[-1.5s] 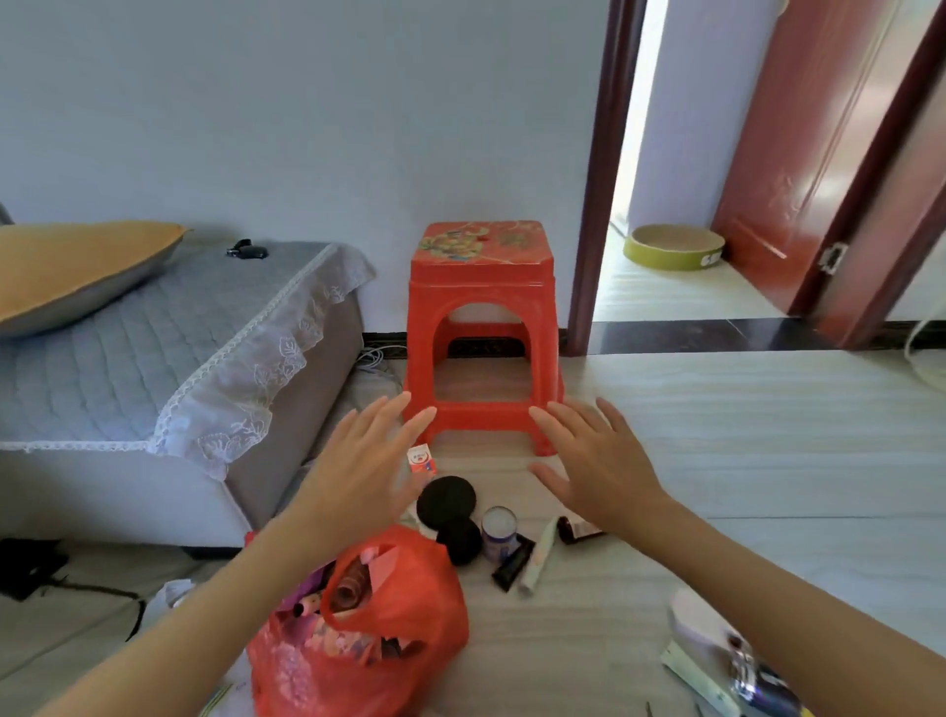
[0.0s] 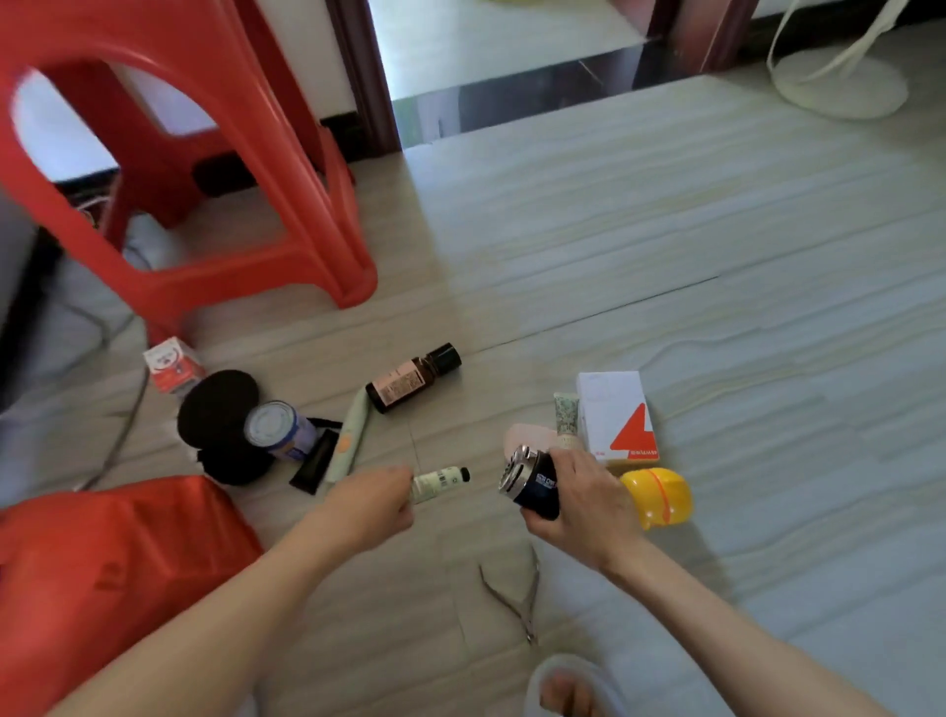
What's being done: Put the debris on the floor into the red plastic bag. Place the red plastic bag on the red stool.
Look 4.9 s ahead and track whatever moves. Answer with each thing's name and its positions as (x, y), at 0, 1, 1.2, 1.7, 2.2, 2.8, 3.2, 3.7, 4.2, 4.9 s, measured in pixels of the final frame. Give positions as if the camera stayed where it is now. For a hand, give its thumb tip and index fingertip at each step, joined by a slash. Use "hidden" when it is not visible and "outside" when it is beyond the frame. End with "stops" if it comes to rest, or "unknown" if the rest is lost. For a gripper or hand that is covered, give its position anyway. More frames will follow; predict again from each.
red plastic bag: (103, 577) (103, 577) (103, 577) (110, 610) (76, 636) (71, 634) (4, 676) (10, 659) outside outside
dark bottle with silver top: (534, 482) outside outside outside outside stops
light green cream tube with black cap: (438, 482) outside outside hidden hidden hidden hidden hidden hidden hidden
left hand: (410, 488)/(406, 480) outside outside outside outside outside outside outside outside unknown
right hand: (527, 523)/(549, 478) outside outside outside outside outside outside outside outside unknown

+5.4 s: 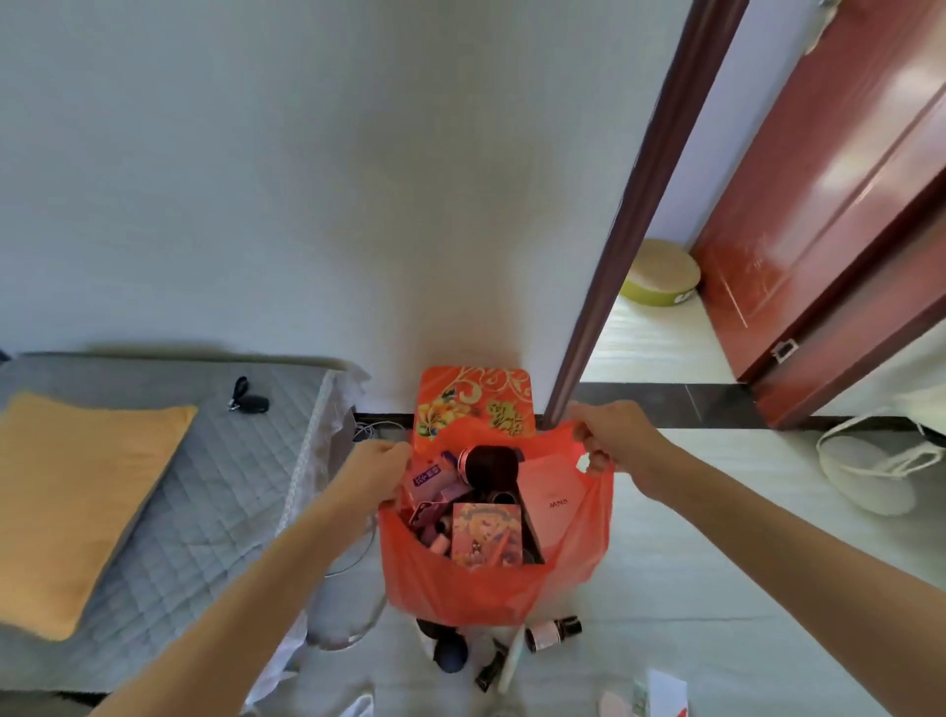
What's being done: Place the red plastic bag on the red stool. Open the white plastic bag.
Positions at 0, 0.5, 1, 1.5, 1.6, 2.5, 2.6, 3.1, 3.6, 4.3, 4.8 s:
red plastic bag: (492, 525) (481, 397) (480, 349) stops
left hand: (405, 449)/(405, 468) (416, 296)/(421, 297) (436, 264)/(440, 264) (432, 285)/(438, 290) (434, 279)/(437, 285) (457, 469)/(437, 411) (469, 560)/(442, 480) outside outside outside outside
right hand: (566, 411)/(574, 436) (541, 263)/(538, 277) (533, 264)/(528, 264) (517, 282)/(514, 285) (516, 280)/(514, 285) (534, 446)/(567, 396) (541, 532)/(571, 465) outside outside outside outside

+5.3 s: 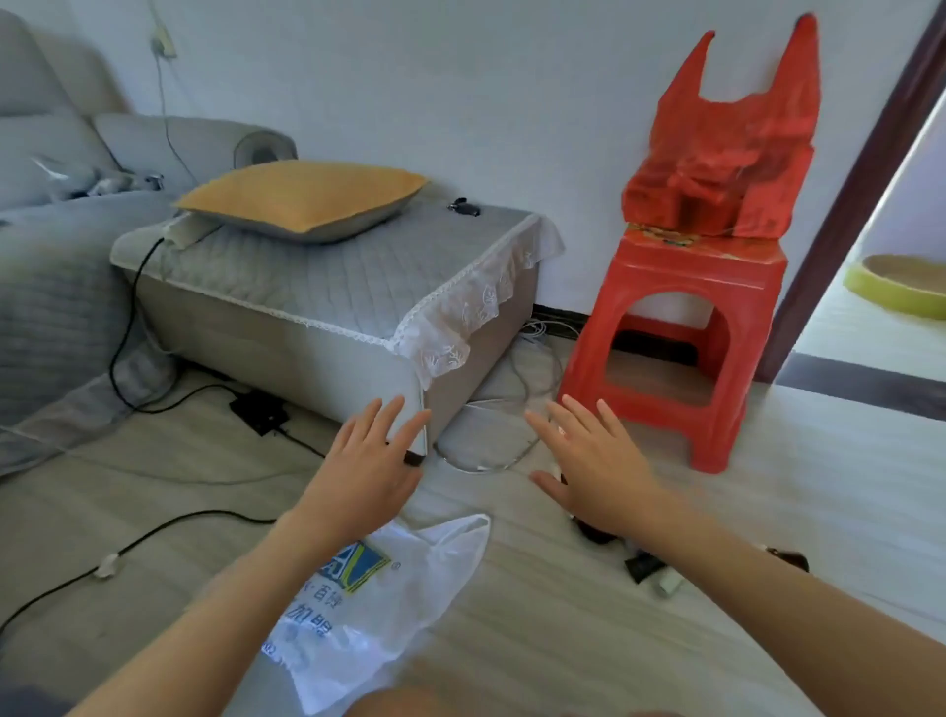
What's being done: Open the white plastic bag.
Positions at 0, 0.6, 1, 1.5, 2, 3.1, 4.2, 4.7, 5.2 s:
white plastic bag with blue print: (370, 599) (370, 599) (370, 599) (440, 532) (498, 539) (544, 483) (561, 501) (555, 521) (521, 512)
left hand: (422, 465)/(421, 416) (365, 554)/(390, 532) (373, 551)/(397, 525) (439, 469)/(447, 478) (453, 532)/(442, 526) (506, 432)/(510, 408) (480, 436)/(477, 417) (572, 403)/(579, 429) (492, 382)/(503, 408)
right hand: (538, 503)/(538, 436) (495, 526)/(505, 497) (490, 520)/(494, 496) (497, 493)/(510, 483) (541, 513)/(558, 496) (548, 436)/(537, 440) (676, 442)/(661, 444) (694, 443)/(697, 438) (543, 451)/(564, 447)

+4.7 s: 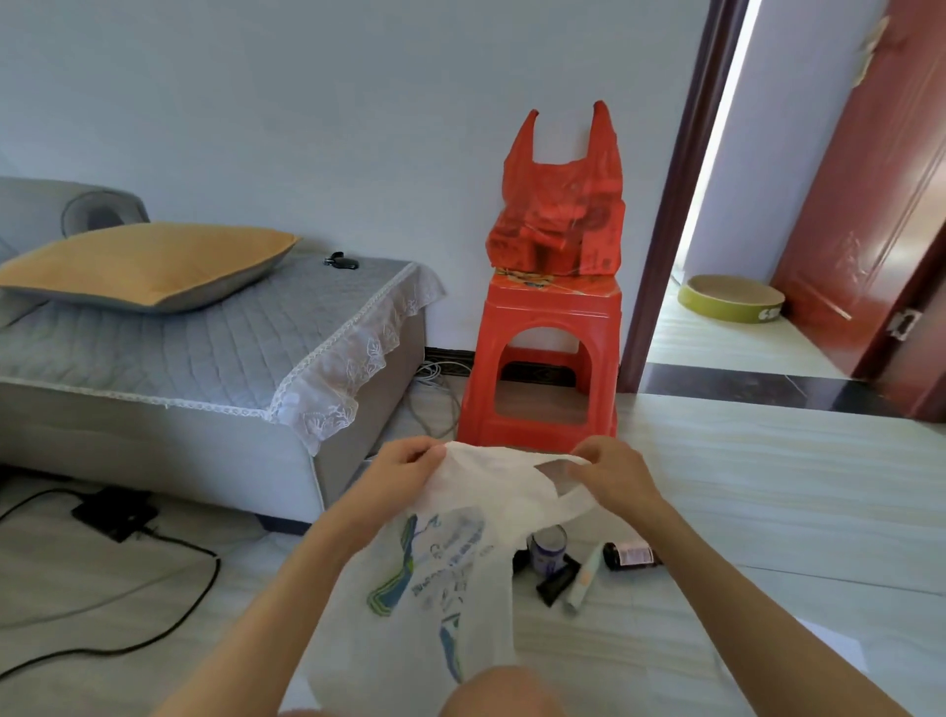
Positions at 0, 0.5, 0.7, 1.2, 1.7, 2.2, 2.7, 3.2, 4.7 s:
white plastic bag with blue print: (436, 569) (407, 569) (423, 540) (444, 563) (473, 566) (457, 562) (456, 571) (453, 585) (427, 574)
left hand: (446, 447)/(455, 471) (368, 438)/(382, 462) (335, 450)/(348, 468) (442, 502)/(405, 418) (356, 468)/(362, 488) (375, 486)/(389, 486) (415, 508)/(419, 516) (407, 482)/(381, 540) (319, 473)/(325, 480)
right hand: (560, 462)/(562, 457) (425, 499)/(449, 488) (482, 455)/(475, 482) (495, 442)/(479, 459) (479, 514)/(503, 416) (498, 526)/(520, 473) (463, 514)/(482, 458) (478, 487)/(478, 495) (506, 468)/(501, 473)

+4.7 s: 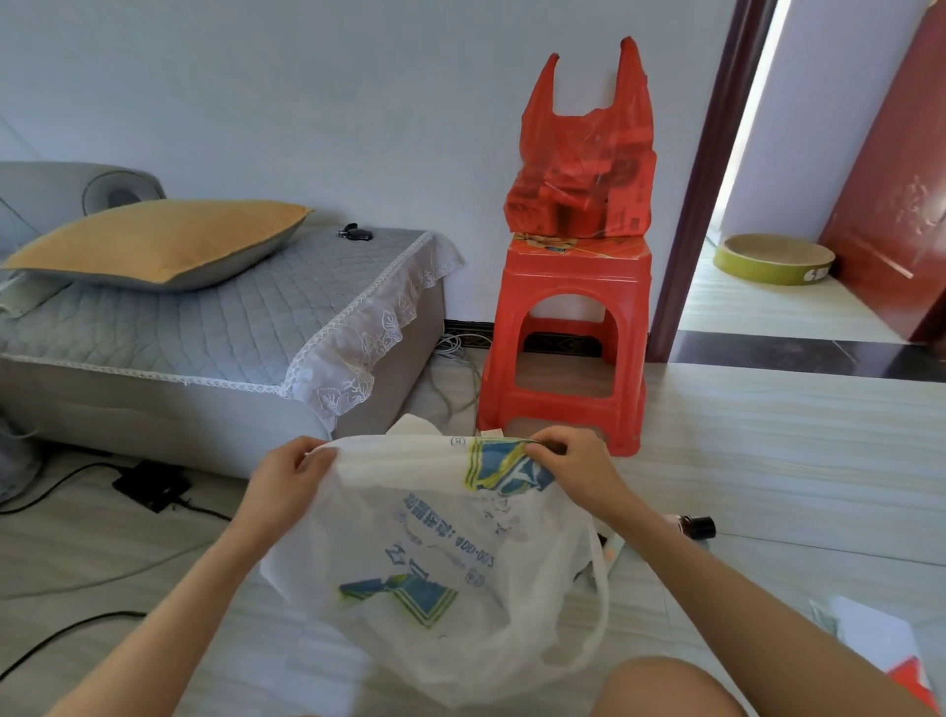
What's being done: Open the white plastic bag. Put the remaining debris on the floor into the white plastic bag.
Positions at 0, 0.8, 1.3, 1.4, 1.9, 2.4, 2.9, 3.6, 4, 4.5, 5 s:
white plastic bag with blue print: (440, 554) (457, 550) (433, 547) (427, 560) (421, 584) (422, 579) (426, 584) (431, 556) (431, 561) (411, 546) (411, 546)
left hand: (328, 451)/(335, 457) (431, 515)/(424, 496) (376, 508)/(363, 531) (378, 524)/(369, 525) (406, 555)/(438, 506) (370, 500)/(394, 488) (429, 504)/(425, 512) (431, 546)/(447, 533) (439, 605)/(445, 575) (420, 545)/(425, 526) (526, 518)/(537, 477)
right hand: (524, 445)/(518, 450) (491, 534)/(509, 486) (503, 507)/(503, 485) (475, 542)/(468, 524) (458, 589)/(458, 552) (503, 574)/(497, 572) (440, 544)/(443, 508) (496, 497)/(492, 519) (503, 498)/(499, 507) (494, 516)/(495, 505) (560, 526)/(586, 491)

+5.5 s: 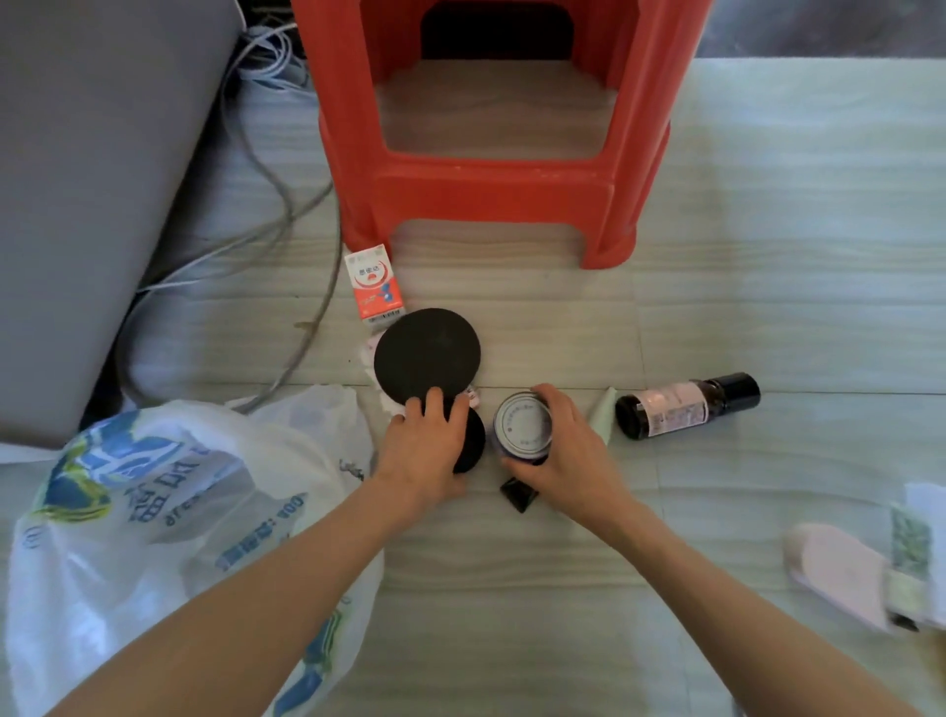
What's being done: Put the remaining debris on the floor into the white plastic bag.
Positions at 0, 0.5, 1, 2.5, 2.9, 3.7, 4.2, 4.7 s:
small round black case: (455, 439) (186, 499) (187, 579) (191, 561) stops
blue can with silver lid: (525, 427) (419, 495) (234, 546) (260, 483) stops
small black tube: (520, 492) (520, 492) (520, 492) (520, 492) (541, 474) (217, 601) (182, 532) (202, 470)
pale green tapered stick with orange spot: (602, 418) (602, 418) (602, 418) (602, 418) (585, 451) (333, 555) (230, 509) (229, 490)
left hand: (460, 468)/(462, 385) (233, 544)/(132, 437) (205, 664)/(168, 563) (479, 510)/(485, 454) (530, 488)/(518, 460) (207, 642)/(225, 645) (152, 577)/(159, 547) (261, 563)/(276, 504)
right hand: (499, 452)/(528, 384) (368, 555)/(421, 419) (265, 611)/(234, 529) (599, 500)/(615, 472) (577, 465)/(597, 470) (299, 589)/(326, 557) (216, 573)/(213, 566) (374, 463)/(393, 423)

